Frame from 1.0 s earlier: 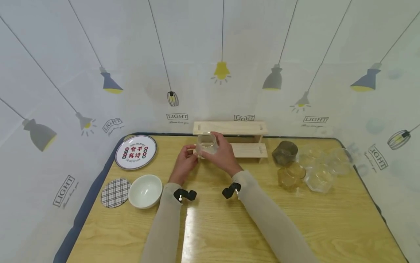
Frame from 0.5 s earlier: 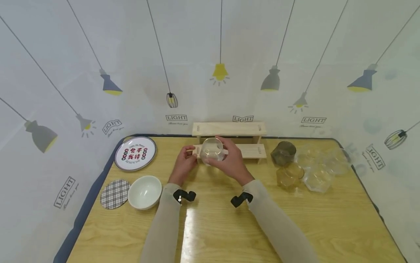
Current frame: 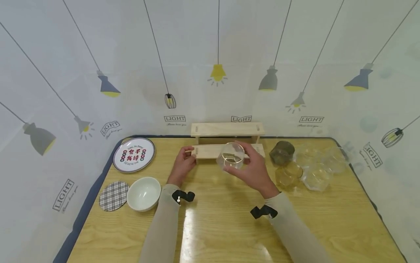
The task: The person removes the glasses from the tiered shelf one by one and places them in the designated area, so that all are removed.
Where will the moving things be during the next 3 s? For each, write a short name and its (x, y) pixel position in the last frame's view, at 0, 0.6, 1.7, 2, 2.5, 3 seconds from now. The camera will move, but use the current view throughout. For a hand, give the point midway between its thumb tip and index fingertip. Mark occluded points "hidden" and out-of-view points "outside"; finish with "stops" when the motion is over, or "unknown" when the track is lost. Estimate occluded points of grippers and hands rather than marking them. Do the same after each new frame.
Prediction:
clear glass with gold rim: (231, 157) (275, 163) (361, 175) (362, 181) (351, 186) (349, 185)
right hand: (228, 154) (271, 159) (356, 165) (358, 173) (349, 177) (348, 177)

